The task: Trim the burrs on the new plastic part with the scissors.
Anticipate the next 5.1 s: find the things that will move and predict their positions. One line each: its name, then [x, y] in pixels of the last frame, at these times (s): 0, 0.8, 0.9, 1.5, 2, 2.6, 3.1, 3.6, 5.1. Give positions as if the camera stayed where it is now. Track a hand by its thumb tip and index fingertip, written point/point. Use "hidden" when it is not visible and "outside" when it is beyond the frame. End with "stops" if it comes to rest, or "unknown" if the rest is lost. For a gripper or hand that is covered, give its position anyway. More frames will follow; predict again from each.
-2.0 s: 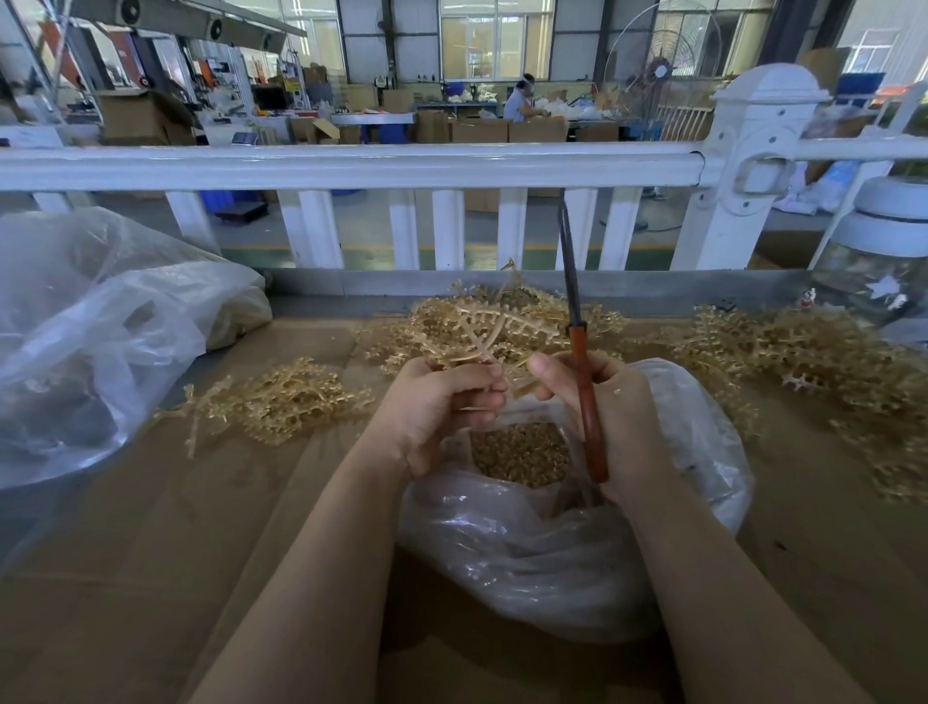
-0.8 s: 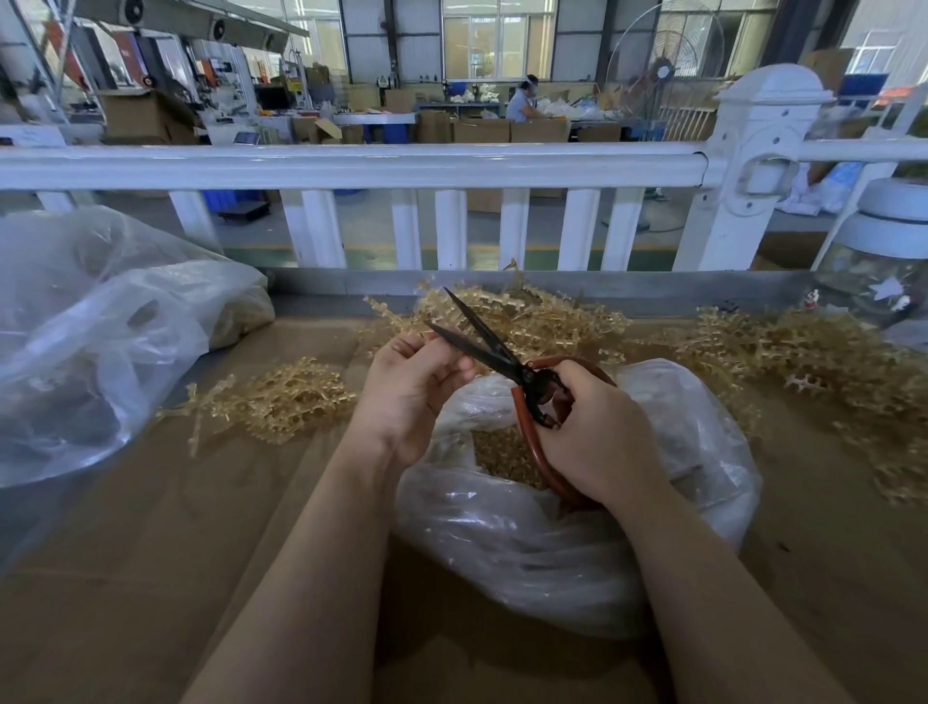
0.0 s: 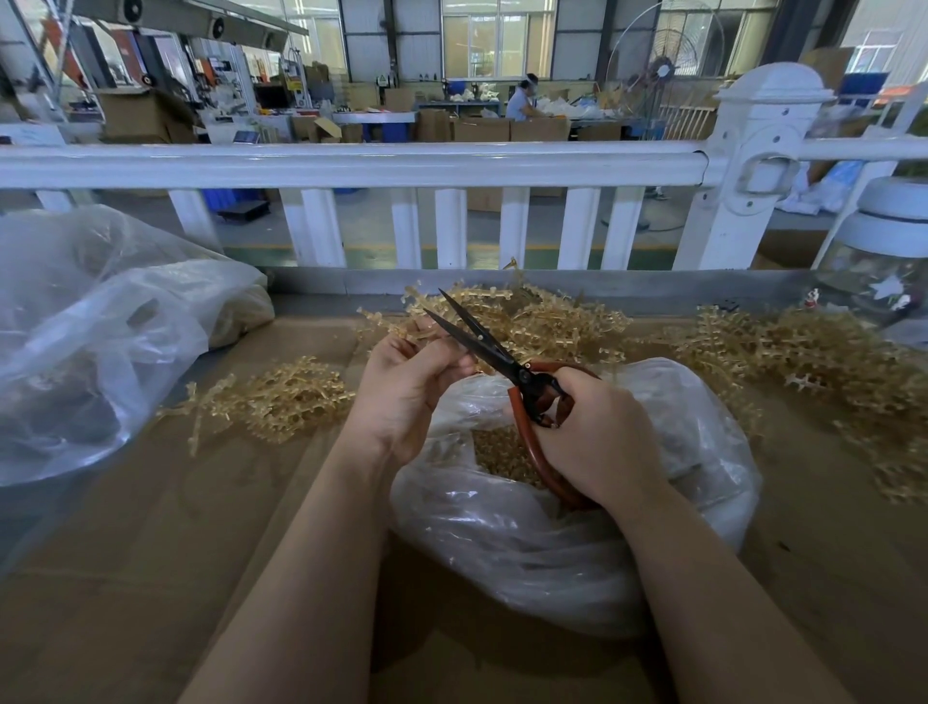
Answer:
gold plastic branch sprig: [432, 334] [435, 330] [434, 329] [439, 329] [440, 331] [440, 331] [442, 327] [446, 333] [463, 338]
right hand: [509, 395]/[551, 420] [503, 399]/[545, 402] [498, 404]/[541, 400] [498, 408]/[547, 403] [500, 398]/[555, 414] [499, 399]/[556, 415] [497, 401]/[557, 420] [501, 406]/[542, 401] [499, 403]/[555, 417]

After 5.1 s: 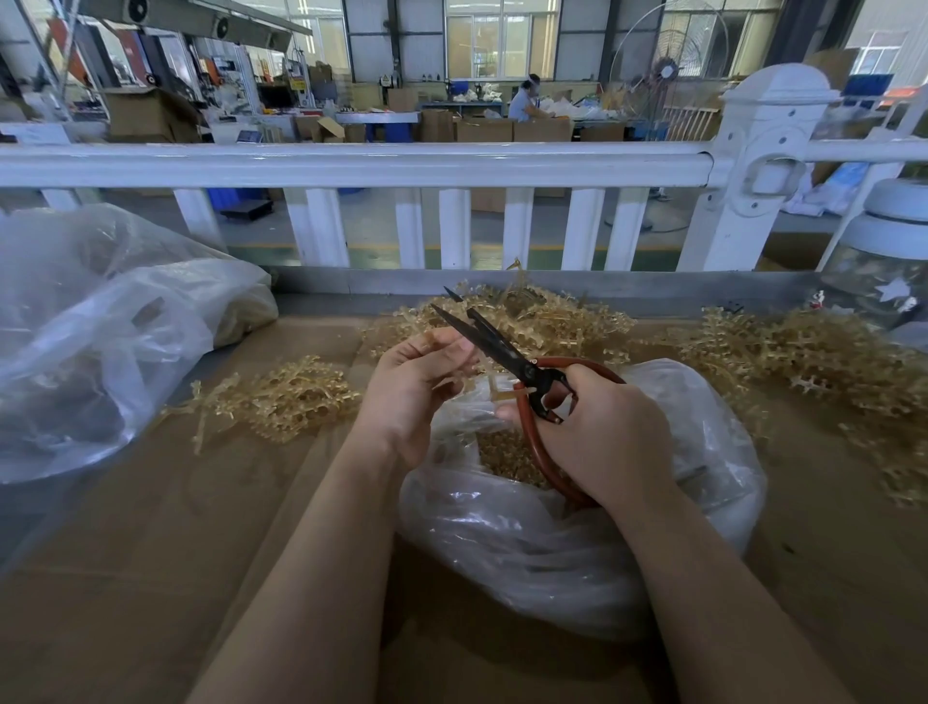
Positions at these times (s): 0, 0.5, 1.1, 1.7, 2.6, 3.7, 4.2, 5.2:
red-handled scissors: [534, 377] [550, 358] [582, 340] [571, 338] [531, 364] [530, 370] [551, 354] [567, 337]
gold plastic branch sprig: [470, 337] [466, 352] [492, 377] [515, 380] [481, 360] [485, 359] [497, 361] [510, 347]
left hand: [478, 349]/[470, 345] [467, 350]/[455, 327] [511, 379]/[508, 358] [518, 364]/[518, 355] [469, 334]/[471, 339] [477, 335]/[478, 336] [488, 336]/[493, 333] [533, 376]/[528, 379]
right hand: [505, 402]/[562, 417] [517, 380]/[556, 408] [551, 357]/[569, 392] [544, 362]/[551, 375] [499, 396]/[549, 402] [498, 398]/[552, 414] [513, 383]/[525, 393] [536, 367]/[543, 386]

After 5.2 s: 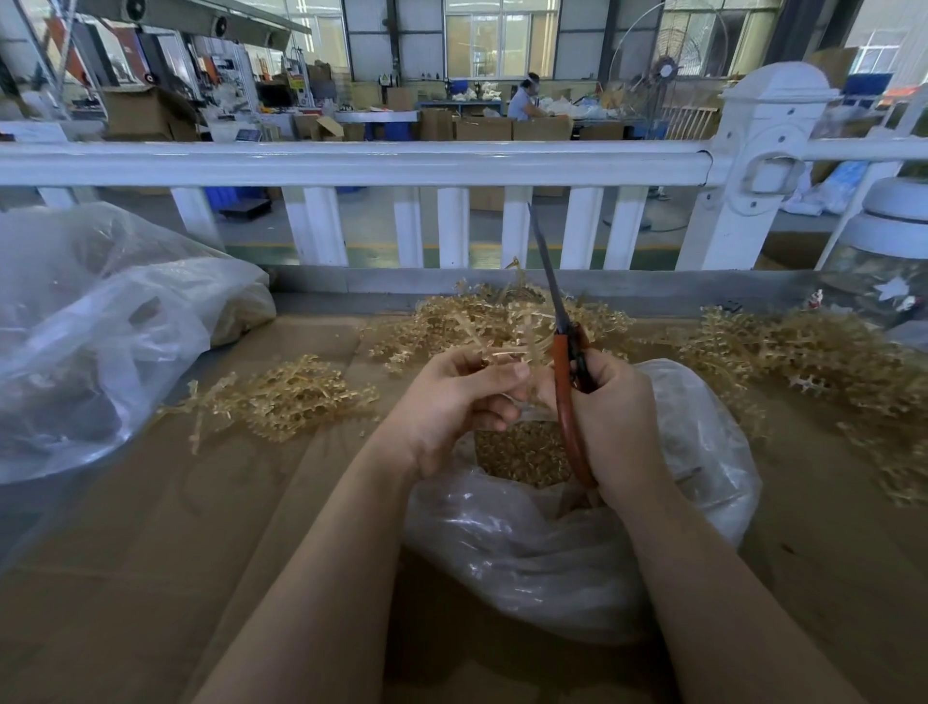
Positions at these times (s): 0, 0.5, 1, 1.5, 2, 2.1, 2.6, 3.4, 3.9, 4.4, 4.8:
red-handled scissors: [566, 335] [560, 338] [513, 383] [533, 367] [529, 372] [539, 363] [520, 380] stops
gold plastic branch sprig: [508, 345] [480, 335] [462, 331] [456, 321] stops
left hand: [531, 374]/[525, 378] [475, 338]/[480, 341] [466, 352]/[475, 347] [460, 335]/[466, 328] [462, 335]/[466, 329] [462, 333]/[464, 326] [460, 340]/[464, 330] [463, 339]/[463, 329] [462, 337]/[460, 322] [464, 334]/[463, 320] [467, 341]/[467, 329]
right hand: [534, 366]/[541, 384] [520, 360]/[536, 369] [483, 409]/[520, 406] [498, 393]/[546, 413] [495, 399]/[549, 402] [504, 388]/[557, 393] [489, 405]/[536, 399] [493, 406]/[547, 412] [494, 411]/[545, 421] [493, 409]/[544, 423] [495, 410]/[539, 409]

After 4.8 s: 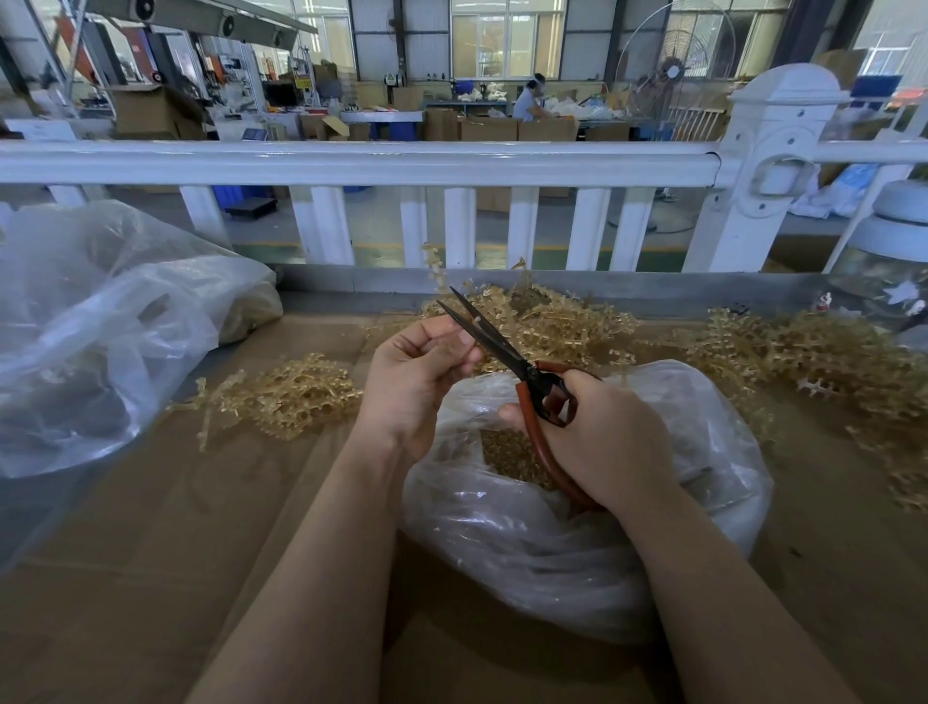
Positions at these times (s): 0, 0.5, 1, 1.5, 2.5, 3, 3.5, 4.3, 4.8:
red-handled scissors: [532, 377] [532, 378] [532, 378] [523, 384] [552, 363] [554, 357] [541, 369] stops
gold plastic branch sprig: [463, 319] [461, 320] [461, 320] [441, 319] [491, 348] [502, 356] [480, 322] [472, 315] [471, 314]
left hand: [474, 342]/[474, 330] [477, 344]/[477, 333] [475, 345]/[474, 335] [453, 335]/[455, 329] [503, 381]/[503, 363] [515, 385]/[510, 366] [484, 339]/[483, 350] [475, 337]/[480, 342] [477, 336]/[483, 342]
right hand: [502, 411]/[546, 411] [496, 410]/[556, 424] [497, 410]/[555, 427] [496, 410]/[530, 404] [518, 380]/[560, 416] [523, 375]/[555, 410] [508, 395]/[555, 405] [506, 398]/[572, 414] [505, 401]/[565, 416]

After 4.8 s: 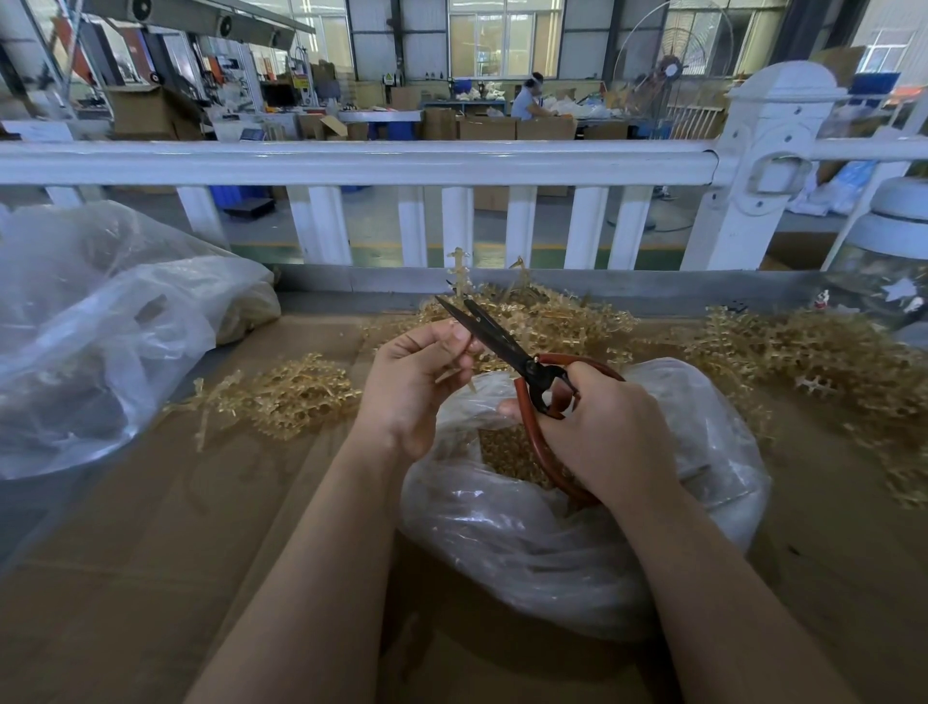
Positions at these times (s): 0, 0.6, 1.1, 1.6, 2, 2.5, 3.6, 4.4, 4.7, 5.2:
red-handled scissors: [532, 372] [531, 371] [532, 371] [532, 371] [530, 371] [527, 376] [536, 361] [564, 346] [519, 377] [534, 373]
gold plastic branch sprig: [467, 314] [463, 316] [461, 315] [460, 312] [458, 312] [459, 316] [497, 356] [492, 352] [480, 346] [482, 335]
left hand: [473, 335]/[479, 341] [472, 341]/[478, 343] [469, 341]/[476, 343] [466, 336]/[471, 337] [463, 333]/[469, 336] [463, 338]/[464, 347] [495, 363]/[494, 362] [474, 341]/[468, 352] [461, 339]/[464, 351] [477, 350]/[483, 350]
right hand: [502, 400]/[562, 415] [502, 399]/[561, 408] [498, 396]/[557, 403] [497, 401]/[554, 408] [496, 404]/[556, 411] [497, 413]/[559, 422] [507, 383]/[542, 411] [538, 361]/[556, 393] [491, 403]/[532, 401] [504, 397]/[558, 406]

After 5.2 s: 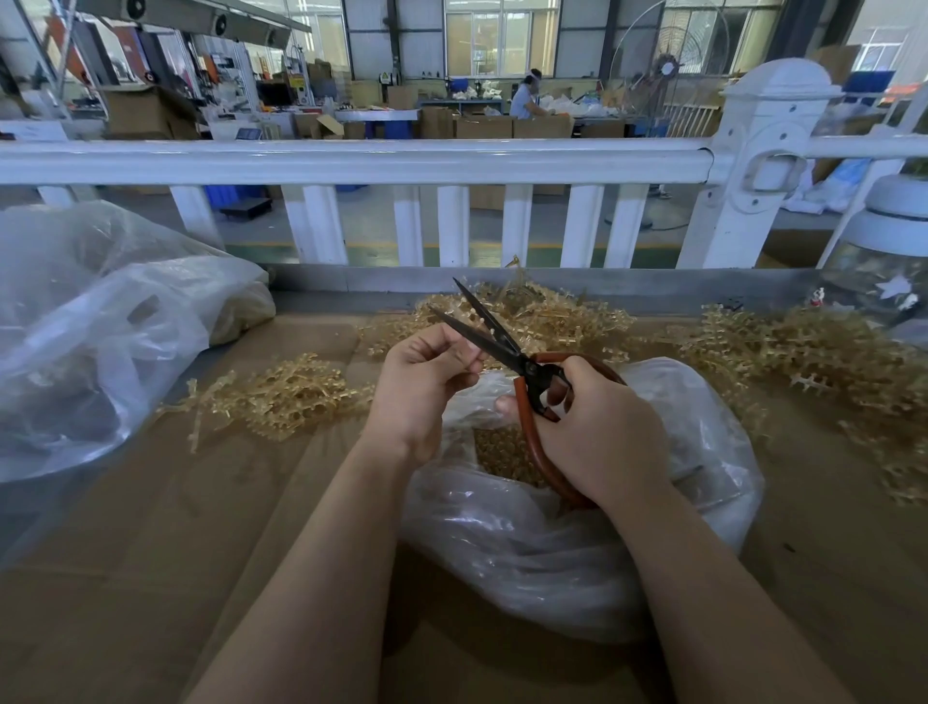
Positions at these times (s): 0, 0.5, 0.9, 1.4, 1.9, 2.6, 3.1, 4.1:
gold plastic branch sprig: [478, 334] [481, 333] [482, 332] [479, 333] [477, 335] [479, 342] [487, 356] [486, 357]
left hand: [474, 349]/[479, 349] [480, 341]/[484, 345] [481, 353]/[488, 351] [480, 344]/[493, 343] [468, 342]/[488, 341] [479, 349]/[501, 350] [487, 353]/[508, 357] [466, 348]/[471, 370]

